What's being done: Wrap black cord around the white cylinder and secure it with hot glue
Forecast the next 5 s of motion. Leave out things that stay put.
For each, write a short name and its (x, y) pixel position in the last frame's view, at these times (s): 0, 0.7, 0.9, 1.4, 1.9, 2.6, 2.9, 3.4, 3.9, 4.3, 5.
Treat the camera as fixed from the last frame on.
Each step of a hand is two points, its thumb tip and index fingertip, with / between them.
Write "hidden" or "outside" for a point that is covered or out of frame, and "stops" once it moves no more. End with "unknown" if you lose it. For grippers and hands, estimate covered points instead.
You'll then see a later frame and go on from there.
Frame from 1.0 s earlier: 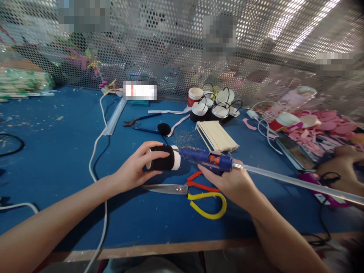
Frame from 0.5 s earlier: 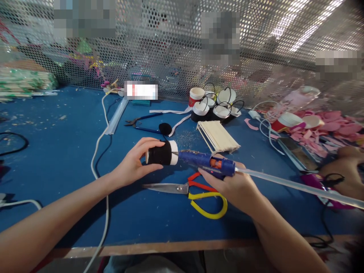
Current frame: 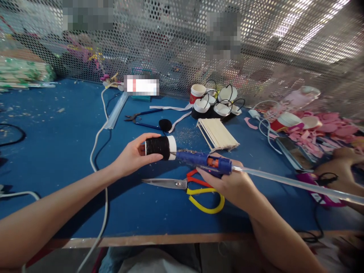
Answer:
white cup wrapped in black cord: (161, 148) (162, 149) (164, 151) (168, 156) (160, 147) (161, 148) (166, 154) (173, 166) (172, 163) (172, 162) (170, 166)
blue hot glue gun: (207, 162) (212, 159) (214, 157) (211, 153) (213, 156) (221, 125) (226, 132) stops
black cord: (166, 133) (166, 133) (166, 133) (166, 133) (166, 133) (166, 133) (166, 133) (167, 145) (173, 148) (186, 148) (192, 146)
left hand: (162, 158)/(160, 138) (162, 162)/(163, 140) (162, 164)/(167, 145) (162, 166)/(171, 155) (162, 157)/(160, 137) (162, 159)/(160, 137) (164, 167)/(167, 142) (163, 170)/(173, 158) (160, 167)/(174, 159) (164, 173)/(170, 153) (169, 174)/(170, 153)
right hand: (203, 168)/(199, 168) (208, 166)/(198, 166) (209, 164)/(200, 162) (203, 160)/(202, 163) (201, 165)/(209, 173) (220, 128)/(227, 133) (203, 128)/(198, 134) (170, 151)/(169, 152) (177, 145)/(181, 152) (185, 136)/(189, 139) (198, 129)/(197, 124)

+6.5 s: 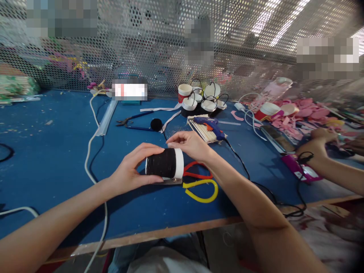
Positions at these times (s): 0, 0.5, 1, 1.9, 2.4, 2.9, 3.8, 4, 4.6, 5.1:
white cup wrapped in black cord: (165, 163) (161, 157) (159, 151) (164, 169) (161, 162) (157, 154) (156, 151) (156, 150) (156, 150) (154, 149)
blue hot glue gun: (211, 125) (211, 125) (211, 125) (211, 125) (207, 121) (203, 129) (196, 145) (196, 146) (197, 148) (196, 153)
black cord: (167, 141) (166, 139) (162, 136) (168, 148) (159, 135) stops
left hand: (160, 179)/(164, 152) (161, 169)/(159, 145) (158, 166)/(156, 141) (163, 180)/(168, 152) (162, 173)/(163, 150) (159, 165)/(158, 143) (153, 159)/(159, 144) (153, 159)/(159, 145) (154, 160)/(158, 144) (156, 160)/(154, 139)
right hand: (168, 145)/(167, 144) (169, 148)/(167, 145) (171, 151)/(173, 155) (183, 134)/(162, 144) (203, 121)/(200, 125) unknown

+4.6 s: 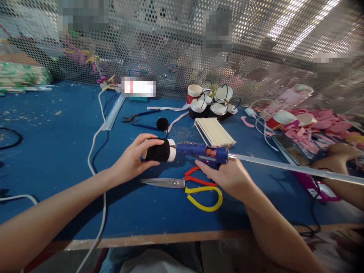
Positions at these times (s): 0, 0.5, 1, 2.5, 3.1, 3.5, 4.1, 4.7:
blue hot glue gun: (205, 152) (204, 158) (204, 159) (206, 155) (203, 161) (208, 153) (223, 119) hidden
left hand: (157, 160)/(163, 144) (159, 161)/(159, 139) (160, 160)/(159, 138) (158, 162)/(165, 145) (159, 159)/(159, 137) (160, 164)/(164, 144) (156, 150)/(156, 135) (160, 163)/(163, 142)
right hand: (197, 161)/(200, 164) (199, 166)/(197, 164) (200, 167)/(197, 165) (203, 161)/(200, 163) (201, 168)/(197, 166) (202, 160)/(201, 161) (217, 125)/(221, 133) (198, 134)/(199, 135)

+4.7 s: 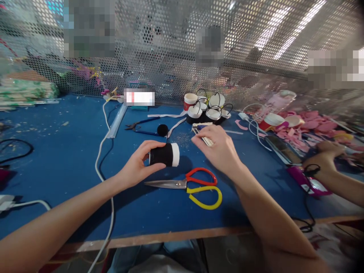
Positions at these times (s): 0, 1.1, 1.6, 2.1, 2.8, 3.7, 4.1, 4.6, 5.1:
white cup wrapped in black cord: (164, 155) (165, 163) (170, 169) (171, 166) (161, 151) (168, 163) (171, 173) (164, 157) (162, 155)
blue hot glue gun: hidden (218, 135) (218, 135) (218, 135) (218, 135) (218, 135) (218, 135) (212, 131) (217, 126)
black cord: (167, 140) (182, 149) (181, 148) (176, 143) (175, 136) (172, 142) (175, 152) (168, 140) (168, 140)
left hand: (164, 164)/(165, 146) (165, 166)/(161, 155) (168, 177)/(164, 160) (166, 179)/(167, 156) (162, 160)/(156, 144) (169, 175)/(167, 154) (170, 185)/(174, 157) (166, 169)/(164, 146) (162, 164)/(165, 145)
right hand: (196, 137)/(196, 139) (188, 129)/(188, 135) (179, 133)/(182, 140) (174, 145)/(178, 151) (179, 143)/(185, 152) (184, 143)/(171, 144) (170, 131)/(160, 150) (217, 139)/(218, 137) (212, 138)/(214, 137)

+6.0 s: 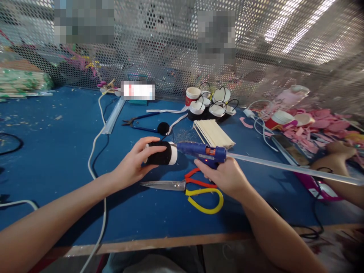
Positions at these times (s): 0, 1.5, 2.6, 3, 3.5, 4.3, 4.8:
white cup wrapped in black cord: (162, 153) (158, 151) (161, 156) (163, 157) (158, 151) (157, 150) (167, 164)
blue hot glue gun: (204, 152) (202, 160) (205, 157) (204, 155) (202, 162) (217, 127) (221, 133)
black cord: (164, 138) (164, 138) (164, 138) (164, 138) (164, 138) (165, 143) (166, 146)
left hand: (156, 161)/(165, 149) (159, 162)/(160, 141) (160, 167)/(164, 147) (159, 166)/(165, 149) (159, 162)/(158, 140) (158, 161)/(158, 139) (161, 173)/(174, 162)
right hand: (196, 161)/(201, 166) (197, 168)/(195, 170) (201, 164)/(199, 165) (200, 163)/(201, 166) (199, 168)/(198, 169) (216, 129)/(224, 132) (173, 136)/(166, 157)

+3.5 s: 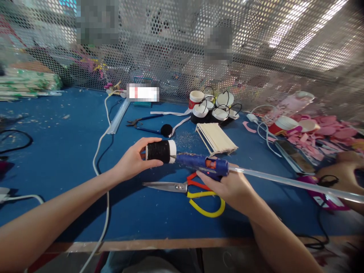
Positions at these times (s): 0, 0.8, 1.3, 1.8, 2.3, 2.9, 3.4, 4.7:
white cup wrapped in black cord: (161, 152) (160, 151) (170, 165) (170, 169) (171, 167) (170, 168) (167, 164) (170, 169)
blue hot glue gun: (205, 164) (220, 130) (225, 136) stops
black cord: (171, 138) (171, 142) (171, 145) (170, 147) (169, 145) (170, 146) (182, 149) (181, 149)
left hand: (162, 163)/(161, 141) (161, 162)/(162, 141) (163, 173)/(177, 163) (165, 180)/(174, 159) (166, 179)/(174, 159) (167, 183)/(167, 156) (165, 170)/(166, 151) (166, 180)/(169, 156)
right hand: (202, 170)/(200, 171) (219, 132)/(227, 136) (177, 138)/(169, 158) (172, 148)/(171, 149) (178, 138)/(175, 148) (167, 158)/(163, 155) (182, 137)/(186, 142) (179, 139)/(184, 146)

